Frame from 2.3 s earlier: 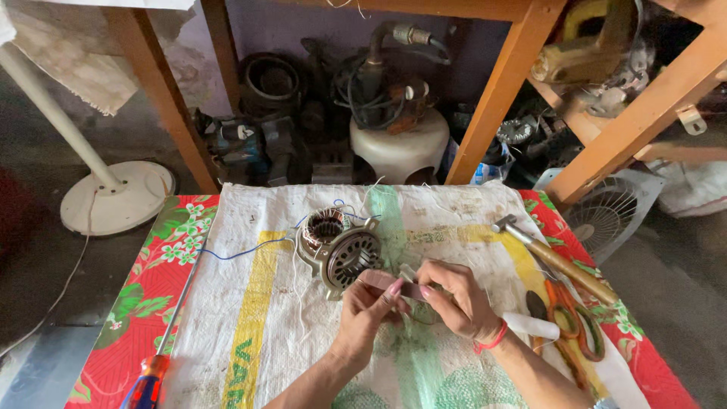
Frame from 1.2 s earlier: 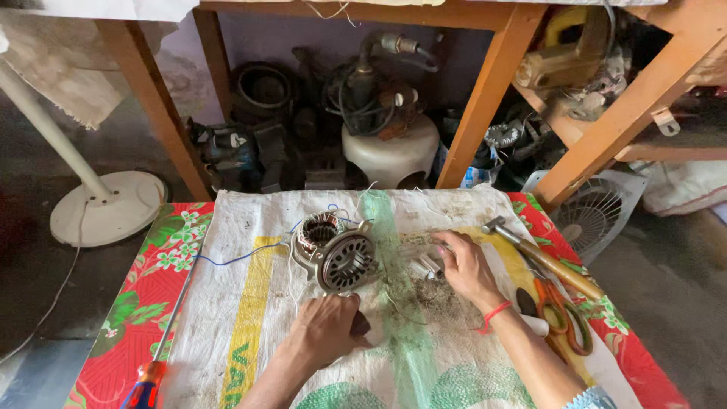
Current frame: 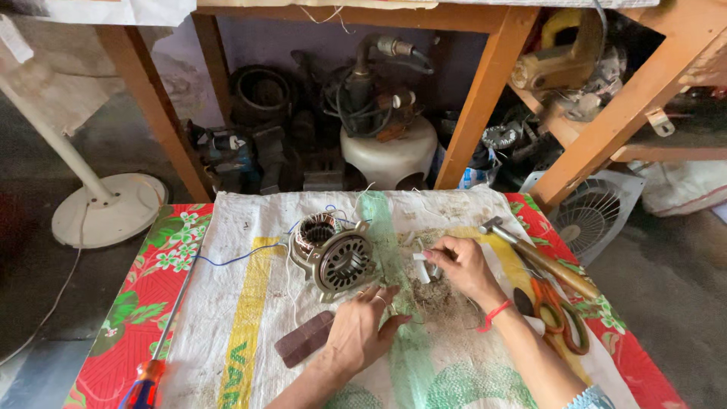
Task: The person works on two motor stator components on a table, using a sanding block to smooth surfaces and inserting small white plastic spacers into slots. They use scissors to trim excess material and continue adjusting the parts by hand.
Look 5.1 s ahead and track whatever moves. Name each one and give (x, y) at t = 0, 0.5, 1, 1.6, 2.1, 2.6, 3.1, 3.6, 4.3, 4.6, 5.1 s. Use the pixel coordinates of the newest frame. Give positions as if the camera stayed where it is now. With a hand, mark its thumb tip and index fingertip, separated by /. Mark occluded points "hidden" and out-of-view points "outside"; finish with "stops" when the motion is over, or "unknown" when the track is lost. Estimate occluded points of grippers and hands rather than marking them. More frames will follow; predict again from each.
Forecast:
small white plastic spacer: (419, 257) (388, 296) (388, 293) (387, 290) (386, 294) (384, 293) (384, 298) (383, 303) (389, 292) stops
left hand: (406, 319)/(394, 287) (389, 293)/(391, 293) (392, 302)/(386, 293) (387, 300)/(379, 291) (388, 304)/(383, 291) (388, 302)/(382, 296) (389, 306)/(381, 301) (383, 291)/(381, 297) stops
right hand: (427, 253)/(434, 258) (397, 287)/(398, 292) (396, 299)/(394, 294) (392, 295)/(392, 292) (390, 300)/(392, 301) (390, 296)/(390, 291) (390, 296)/(391, 298) (392, 295)/(386, 295) (397, 287)/(393, 284) (388, 301)/(385, 295) (390, 297)/(387, 297)

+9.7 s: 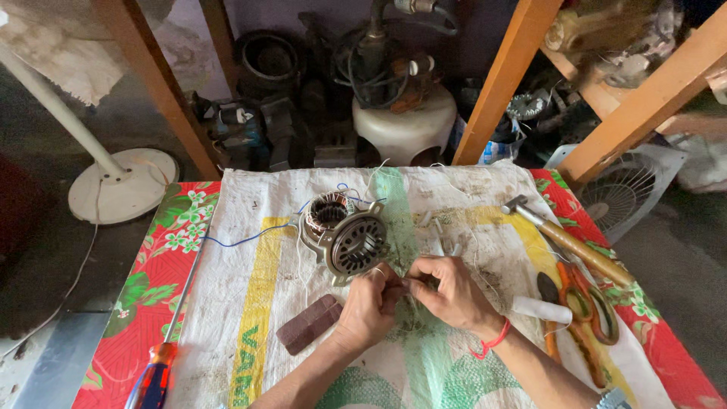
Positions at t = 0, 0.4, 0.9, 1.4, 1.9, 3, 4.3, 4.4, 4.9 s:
small white plastic spacer: (406, 286) (415, 289) (403, 281) (402, 279) (405, 288) (395, 299) hidden hidden hidden
left hand: (392, 290)/(392, 285) (410, 300)/(401, 297) (399, 277)/(396, 279) (399, 275)/(401, 279) (397, 280)/(401, 279) (400, 284)/(397, 289) (391, 281)/(388, 283) stops
right hand: (408, 285)/(413, 285) (410, 277)/(417, 284) (407, 268)/(407, 276) (409, 266)/(406, 273) (420, 284)/(419, 286) (403, 292)/(413, 292) stops

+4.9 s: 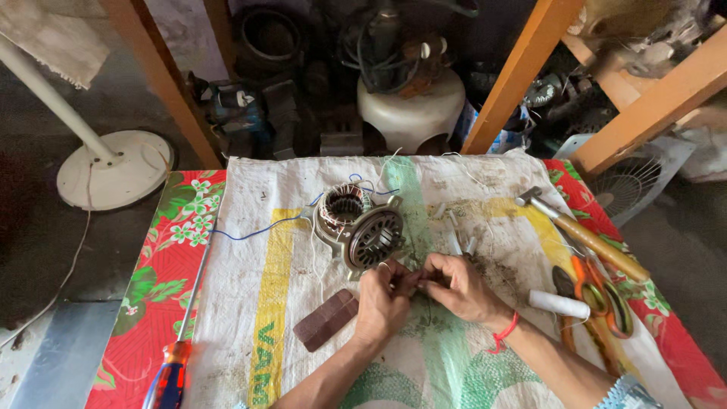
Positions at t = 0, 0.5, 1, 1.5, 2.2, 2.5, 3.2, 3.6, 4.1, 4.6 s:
orange-handled scissors: (592, 284) (592, 284) (592, 284) (592, 284) (554, 275) (539, 279) (508, 323) (551, 261) (516, 283) (517, 276)
white thread spool: (559, 304) (559, 304) (559, 304) (559, 304) (533, 329) (522, 352) (522, 352) (522, 352) hidden hidden
left hand: (413, 273)/(408, 277) (406, 272)/(404, 272) (402, 282)/(400, 272) (407, 283)/(407, 278) (419, 287)/(413, 289) (421, 289)/(413, 291) (393, 301)/(393, 303) (437, 348)/(410, 309) (430, 356)/(414, 314) (444, 348)/(414, 305)
right hand: (422, 284)/(427, 284) (418, 283)/(422, 283) (421, 289)/(417, 288) (446, 279)/(453, 272) (542, 296)/(561, 263) (533, 301)/(535, 265) (463, 295)/(449, 266) (475, 274)/(469, 268) (461, 294)/(427, 279) (461, 292)/(435, 281)

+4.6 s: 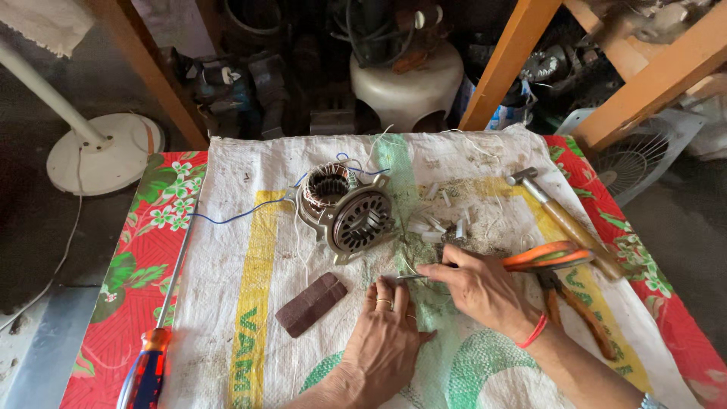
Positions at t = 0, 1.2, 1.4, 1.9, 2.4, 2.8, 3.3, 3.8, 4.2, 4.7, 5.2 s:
orange-handled scissors: (507, 262) (504, 258) (500, 264) (497, 265) (515, 262) (507, 265) (506, 277) (510, 278) (510, 280) (514, 287) (517, 264)
left hand: (429, 334)/(400, 290) (431, 334)/(400, 294) (433, 335)/(402, 295) (434, 334)/(403, 293) (394, 297)/(396, 276) (387, 288)/(395, 241) (385, 291)/(400, 240) (382, 295)/(390, 252) (382, 296)/(393, 259) (385, 292)/(397, 259) (388, 291)/(400, 255)
right hand: (449, 278)/(422, 267) (442, 275)/(426, 268) (442, 279)/(430, 275) (436, 275)/(426, 268) (445, 266)/(436, 258) (450, 279)/(432, 271) (450, 284)/(432, 274) (450, 286)/(438, 280) (448, 288)/(435, 280) (451, 295)/(436, 287) (451, 273)/(433, 262)

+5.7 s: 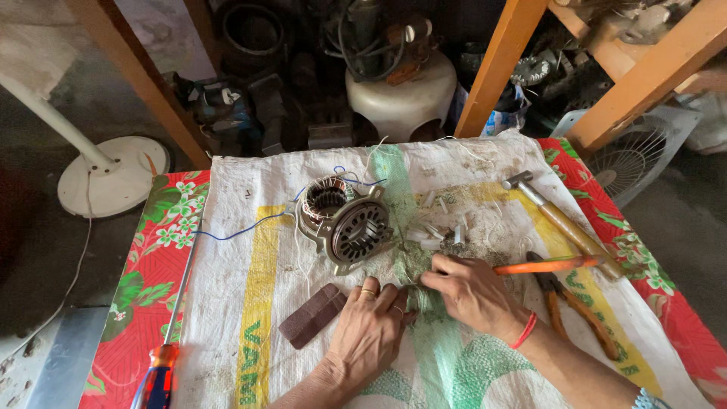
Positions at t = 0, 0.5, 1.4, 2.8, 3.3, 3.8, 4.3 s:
orange-handled scissors: (503, 269) (500, 272) (498, 278) (499, 274) (504, 281) (519, 269) (519, 269)
left hand: (407, 315)/(402, 291) (411, 319)/(399, 302) (406, 322)/(400, 300) (394, 311)/(378, 248) (390, 310)/(381, 256) (395, 300)/(393, 260) (392, 310)/(388, 257)
right hand: (442, 284)/(428, 280) (440, 287)/(429, 284) (431, 289)/(423, 279) (441, 287)/(430, 282) (442, 293)/(431, 287) (437, 299)/(449, 289) (399, 288)/(401, 277)

